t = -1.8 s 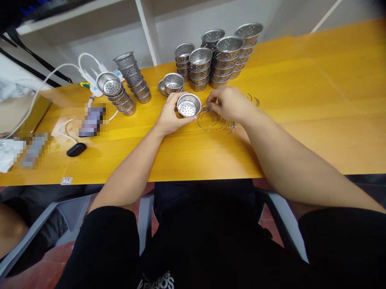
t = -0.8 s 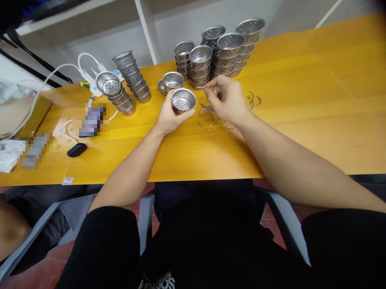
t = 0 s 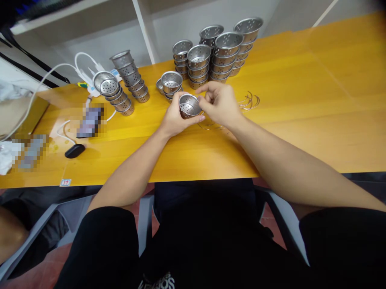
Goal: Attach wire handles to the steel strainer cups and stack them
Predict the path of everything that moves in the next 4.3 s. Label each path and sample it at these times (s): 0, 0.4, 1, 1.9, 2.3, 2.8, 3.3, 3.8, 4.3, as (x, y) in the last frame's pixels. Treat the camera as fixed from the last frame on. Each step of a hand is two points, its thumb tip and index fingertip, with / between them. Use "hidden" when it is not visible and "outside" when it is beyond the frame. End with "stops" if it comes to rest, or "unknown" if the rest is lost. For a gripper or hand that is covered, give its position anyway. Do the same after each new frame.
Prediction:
perforated steel strainer cup: (190, 106) (186, 105) (188, 106) (185, 101) (184, 100) (162, 71) (170, 74) stops
curved wire handle: (200, 98) (195, 103) (196, 104) (192, 99) (189, 96) hidden hidden hidden hidden
left hand: (202, 123)/(189, 96) (197, 115)/(189, 101) (198, 118)/(190, 99) (195, 115)/(183, 89) (193, 115)/(183, 85) (172, 84)/(149, 59) (181, 81)/(161, 58) (175, 84)/(159, 62) (168, 98)/(167, 88)
right hand: (188, 101)/(195, 98) (188, 105)/(193, 104) (189, 110)/(197, 104) (187, 109)/(187, 106) (193, 103)/(183, 99) (196, 93)/(190, 87) (193, 97)/(188, 92) (191, 99)/(188, 93) (189, 99)/(188, 93)

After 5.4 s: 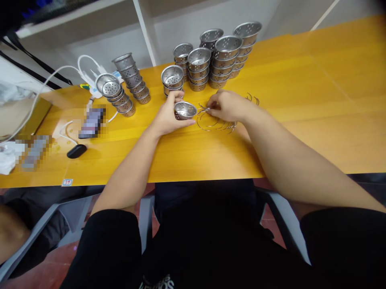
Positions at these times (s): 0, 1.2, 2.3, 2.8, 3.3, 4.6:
perforated steel strainer cup: (185, 112) (185, 104) (183, 101) (181, 104) (182, 103) (189, 108)
curved wire handle: (204, 109) (205, 101) (204, 90) (202, 90) (203, 88) (199, 100)
left hand: (193, 123)/(185, 94) (191, 122)/(183, 94) (187, 116)/(181, 89) (194, 119)/(185, 93) (193, 114)/(183, 94) (201, 120)/(190, 97)
right hand: (206, 113)/(206, 111) (208, 106)/(206, 102) (195, 97)/(201, 93) (195, 96)/(199, 93) (195, 94)/(199, 90) (190, 104)/(192, 100)

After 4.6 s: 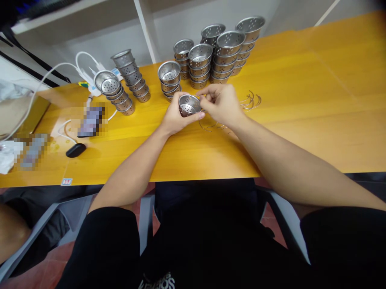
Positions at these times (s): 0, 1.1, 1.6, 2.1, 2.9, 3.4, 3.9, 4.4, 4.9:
perforated steel strainer cup: (189, 106) (188, 107) (188, 107) (188, 107) (185, 103) (186, 104) (184, 93) (167, 64) (166, 65)
curved wire handle: (200, 98) (197, 106) (195, 107) (196, 106) (192, 102) (191, 100) hidden hidden hidden
left hand: (201, 119)/(191, 95) (199, 120)/(192, 100) (198, 120)/(191, 99) (199, 120)/(192, 100) (197, 115)/(187, 92) (196, 118)/(187, 91) (193, 110)/(180, 81) (178, 68)/(161, 53) (171, 73)/(158, 52)
right hand: (191, 102)/(193, 98) (191, 113)/(197, 106) (192, 115)/(197, 107) (188, 115)/(198, 107) (189, 107)/(191, 106) (190, 106)/(185, 108) (201, 91)/(196, 94) (198, 93)/(195, 98) (197, 95)/(195, 102)

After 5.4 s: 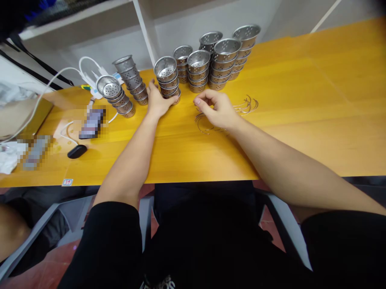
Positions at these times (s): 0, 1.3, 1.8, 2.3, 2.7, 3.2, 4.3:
perforated steel strainer cup: (166, 70) (156, 58) stops
short stack of steel strainer cups: (170, 89) (163, 80) stops
tall stack of steel strainer cups: (134, 83) (134, 83) (133, 79) (133, 80) (140, 87) (167, 92) (191, 84)
perforated steel strainer cup: (124, 63) (124, 63) (126, 62) (125, 62) (132, 68) (164, 73) (191, 64)
left hand: (173, 97)/(156, 75) (165, 118)/(147, 103) (159, 109)/(147, 88) (159, 113)/(148, 91) (163, 121)/(154, 98) (179, 130)/(176, 108) (176, 106)/(178, 97)
right hand: (194, 102)/(194, 106) (192, 104)/(195, 111) (191, 106)/(196, 114) (190, 108)/(195, 116) (187, 108)/(193, 116) (192, 106)/(190, 103) (193, 107)/(191, 101)

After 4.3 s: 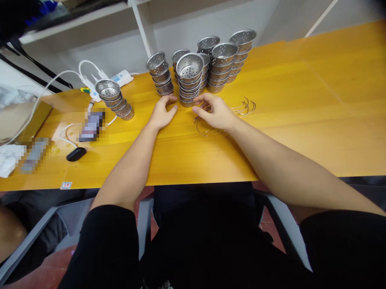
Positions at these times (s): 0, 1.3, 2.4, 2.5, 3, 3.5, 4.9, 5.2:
perforated steel strainer cup: (190, 67) (182, 64) (183, 65) (183, 65) (181, 56) (198, 79) (184, 106) (179, 106)
left hand: (175, 108)/(177, 99) (189, 75)/(178, 57) (193, 74)/(182, 58) (192, 73)/(180, 59) (193, 76)/(172, 51) (202, 98)/(191, 69) (194, 117)/(183, 97) (192, 116)/(180, 98)
right hand: (192, 109)/(190, 103) (187, 112)/(191, 108) (188, 114)/(191, 111) (188, 114)/(191, 110) (189, 114)/(191, 110) (196, 112)/(193, 109) (202, 115)/(201, 114) (197, 112)/(199, 111)

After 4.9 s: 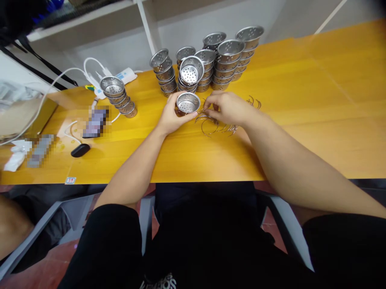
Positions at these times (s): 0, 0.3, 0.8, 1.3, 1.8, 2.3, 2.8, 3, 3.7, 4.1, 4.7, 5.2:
perforated steel strainer cup: (188, 104) (183, 104) (186, 105) (192, 110) (195, 112) (196, 111) (191, 110) (190, 110) (191, 109) (190, 108) (188, 106) (187, 105)
curved wire handle: (204, 112) (204, 106) (203, 98) (200, 104) (199, 103) (201, 103) (199, 106) (197, 108) (196, 107) (195, 108) (193, 105) (191, 103)
left hand: (197, 116)/(187, 95) (196, 114)/(183, 96) (197, 115)/(187, 97) (203, 125)/(193, 100) (205, 129)/(196, 102) (207, 128)/(197, 102) (203, 118)/(196, 105) (200, 123)/(195, 103) (204, 119)/(195, 103) (203, 119)/(194, 102) (200, 115)/(190, 99) (196, 117)/(188, 97)
right hand: (205, 114)/(204, 113) (200, 111)/(203, 109) (196, 97)/(199, 99) (191, 101)/(196, 105) (192, 101)/(199, 104) (193, 98)/(199, 100) (194, 102)/(199, 106) (195, 112)/(201, 110) (191, 112)/(200, 109) (190, 113)/(197, 106) (192, 116)/(189, 111) (192, 117)/(188, 110)

